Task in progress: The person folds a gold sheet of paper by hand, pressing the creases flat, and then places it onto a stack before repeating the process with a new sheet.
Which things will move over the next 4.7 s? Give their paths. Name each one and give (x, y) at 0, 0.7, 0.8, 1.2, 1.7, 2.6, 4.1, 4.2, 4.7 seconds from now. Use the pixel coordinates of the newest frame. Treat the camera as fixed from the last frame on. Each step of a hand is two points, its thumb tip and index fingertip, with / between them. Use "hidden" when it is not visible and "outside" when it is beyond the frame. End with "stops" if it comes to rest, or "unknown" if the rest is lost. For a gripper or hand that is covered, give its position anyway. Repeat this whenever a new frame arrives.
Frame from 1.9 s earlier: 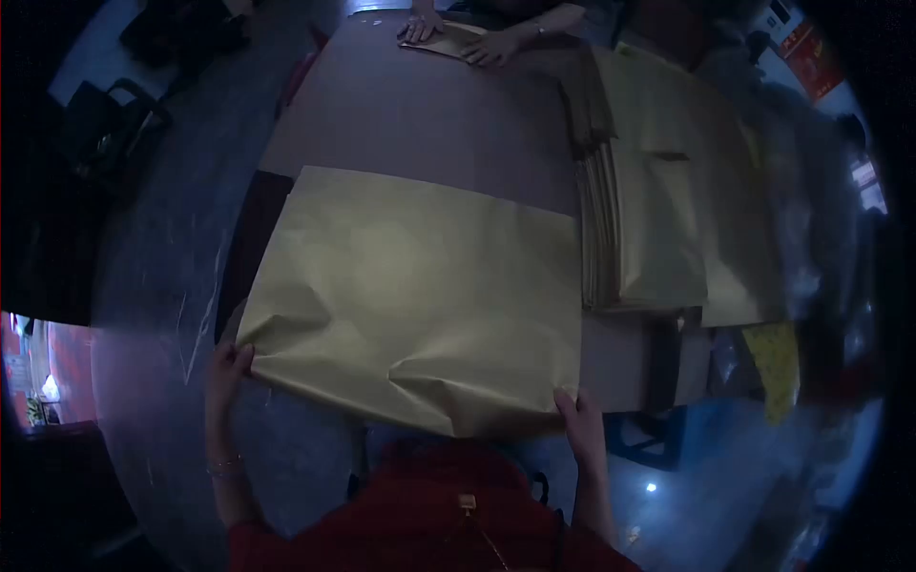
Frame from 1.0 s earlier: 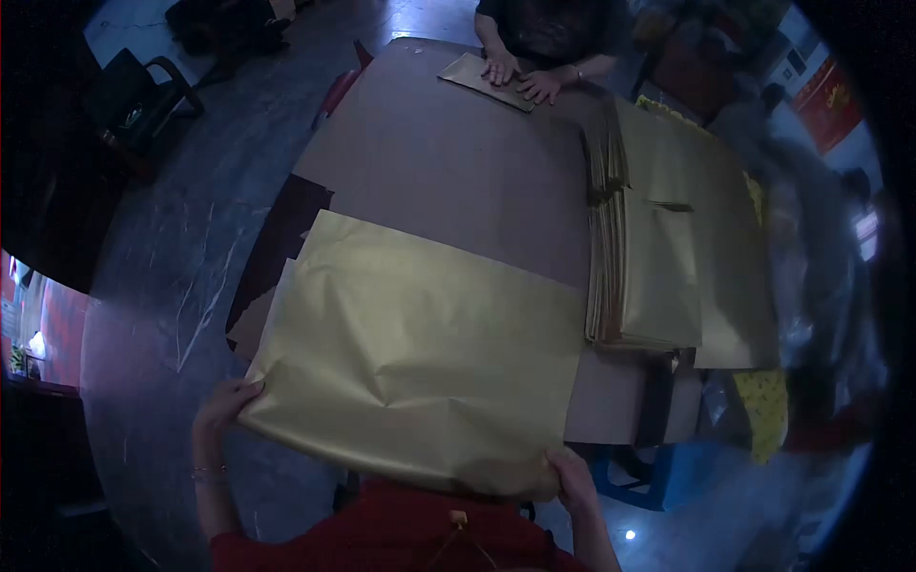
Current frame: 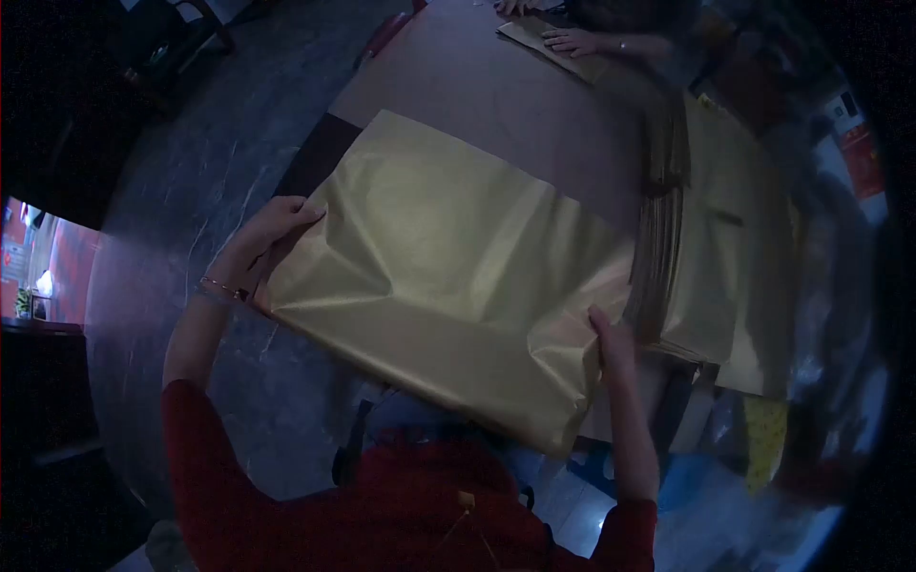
gold paper sheet: (451, 272) (538, 116) (534, 112) (404, 266) (441, 255) (473, 246) (465, 286) (465, 286) (472, 288)
left hand: (321, 207)/(320, 221) (250, 79)/(254, 62) (257, 94)/(260, 79) (272, 191)/(281, 177) (309, 223)/(323, 209) (322, 173)/(329, 181) (532, 246)/(540, 206) (535, 235)/(542, 205) (545, 224)/(558, 188)
right hand: (595, 307)/(598, 305) (704, 244)/(711, 232) (697, 247)/(703, 235) (610, 321)/(604, 317) (601, 337)/(591, 324) (590, 362)/(554, 365) (570, 398)/(573, 390) (571, 396)/(574, 388) (565, 402)/(570, 390)

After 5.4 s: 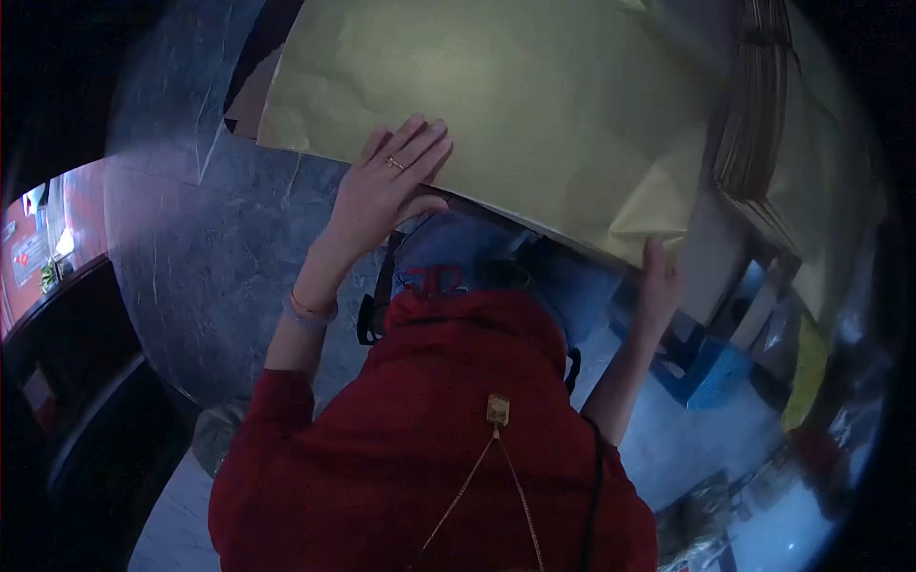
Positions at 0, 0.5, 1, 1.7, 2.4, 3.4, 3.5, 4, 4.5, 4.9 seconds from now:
gold paper sheet: (494, 93) (497, 91) (490, 95) (502, 108) (510, 108) (509, 104) (504, 102) (505, 75) (494, 53) (475, 53)
left hand: (438, 202)/(447, 138) (439, 200)/(451, 146) (439, 198)/(448, 145) (440, 200)/(450, 145) (439, 197)/(450, 144) (446, 191)/(449, 144) (445, 184)/(448, 145) (475, 214)/(505, 185) (483, 202)/(500, 191) (486, 193)/(503, 187)
right hand: (658, 236)/(656, 228) (654, 239)/(655, 232) (653, 241)/(654, 234) (644, 247)/(657, 253) (649, 252)/(661, 257) (649, 253)/(671, 241) (647, 254)/(670, 240) (650, 253)/(649, 235) (527, 125)/(513, 76) (580, 23)/outside

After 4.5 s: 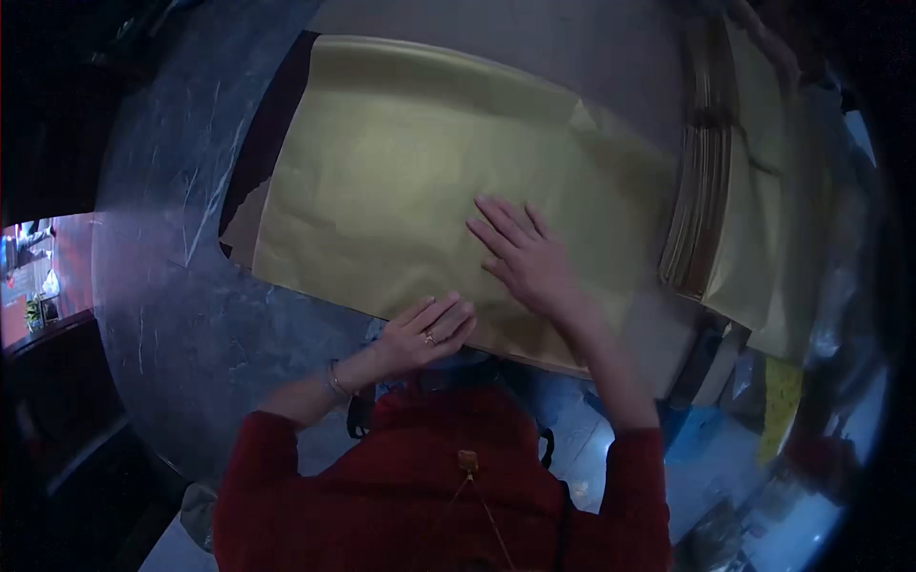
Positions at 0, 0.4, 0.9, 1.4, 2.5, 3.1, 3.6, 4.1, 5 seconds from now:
gold paper sheet: (458, 193) (442, 195) (422, 196) (416, 200) (430, 210) (410, 203) (409, 207) (408, 205) (429, 206)
right hand: (488, 263)/(475, 220) (536, 152)/(527, 117) unknown

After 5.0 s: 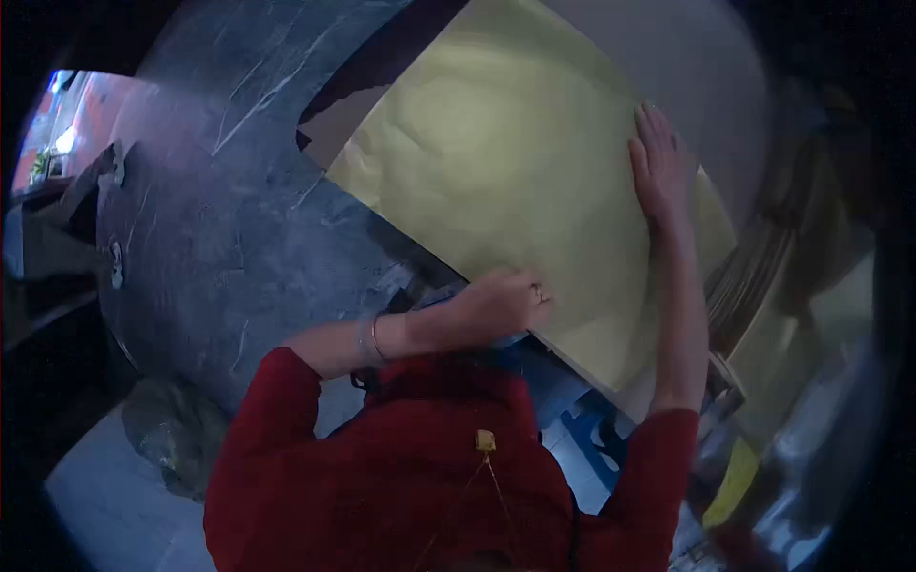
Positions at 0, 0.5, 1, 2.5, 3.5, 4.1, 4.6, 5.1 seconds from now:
gold paper sheet: (537, 186) (546, 194) (555, 201) (558, 190) (562, 191) (562, 196) (564, 209) (565, 201)
left hand: (522, 318)/(542, 302) (536, 303)/(556, 298) (604, 201)/(609, 188) (549, 38)/(522, 1) (559, 45)/(525, 1) (559, 43)/outside (559, 42)/outside (565, 41)/outside

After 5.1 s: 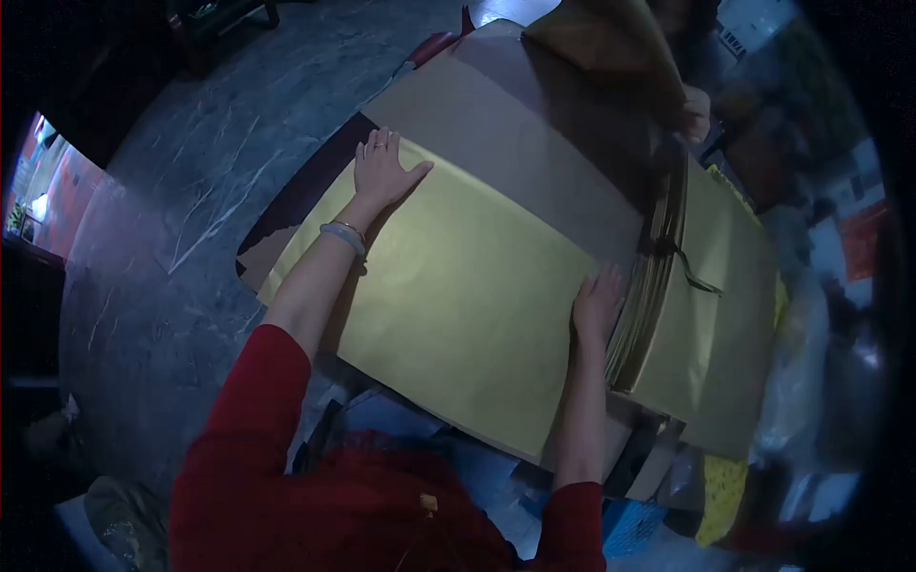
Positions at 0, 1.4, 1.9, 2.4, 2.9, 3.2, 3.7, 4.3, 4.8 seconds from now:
gold paper sheet: (451, 300) (464, 297) (458, 292) (460, 293) (452, 290) (450, 288) (464, 294) (479, 276) (550, 233)
left hand: (430, 165)/(392, 131) (414, 148)/(383, 126) (407, 147)/(380, 123) stops

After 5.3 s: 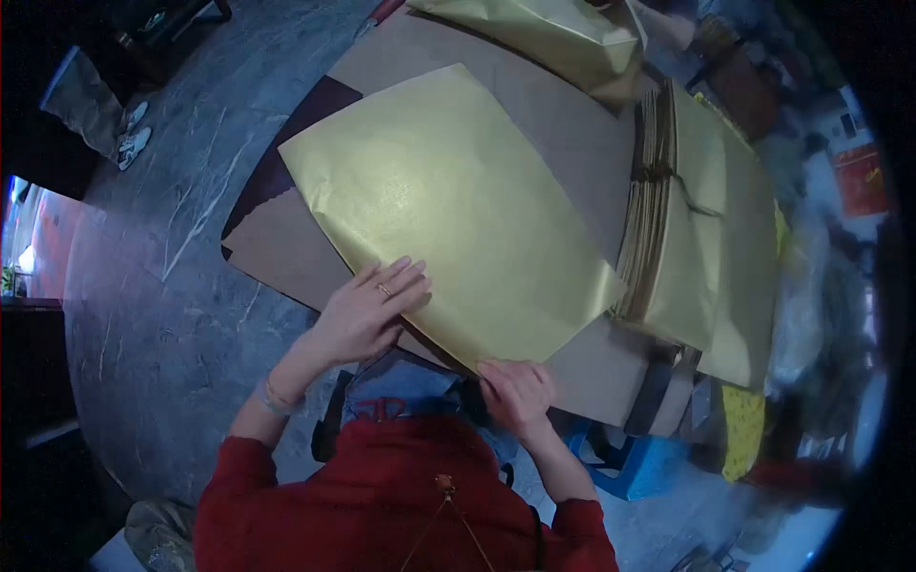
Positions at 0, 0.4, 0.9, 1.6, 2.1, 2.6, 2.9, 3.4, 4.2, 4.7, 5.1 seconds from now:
gold paper sheet: (444, 214) (437, 241) (453, 263) (480, 232) (487, 222) (489, 223) (489, 222) (487, 221) (484, 220) stops
left hand: (396, 324)/(424, 288) (394, 333)/(414, 317) (354, 317)/(376, 313) (369, 242)/(365, 263) (368, 257)/(360, 265) (373, 241)/(354, 256) (373, 238)/(352, 253) (367, 241)/(349, 253) (403, 209)/(397, 178) (425, 187)/(418, 144) (411, 182)/(412, 141)
right hand: (486, 375)/(483, 368) (547, 381)/(553, 336) (603, 343)/(604, 295) (571, 305)/(570, 303) (584, 278)/(580, 280) (580, 263)/(585, 262) stops

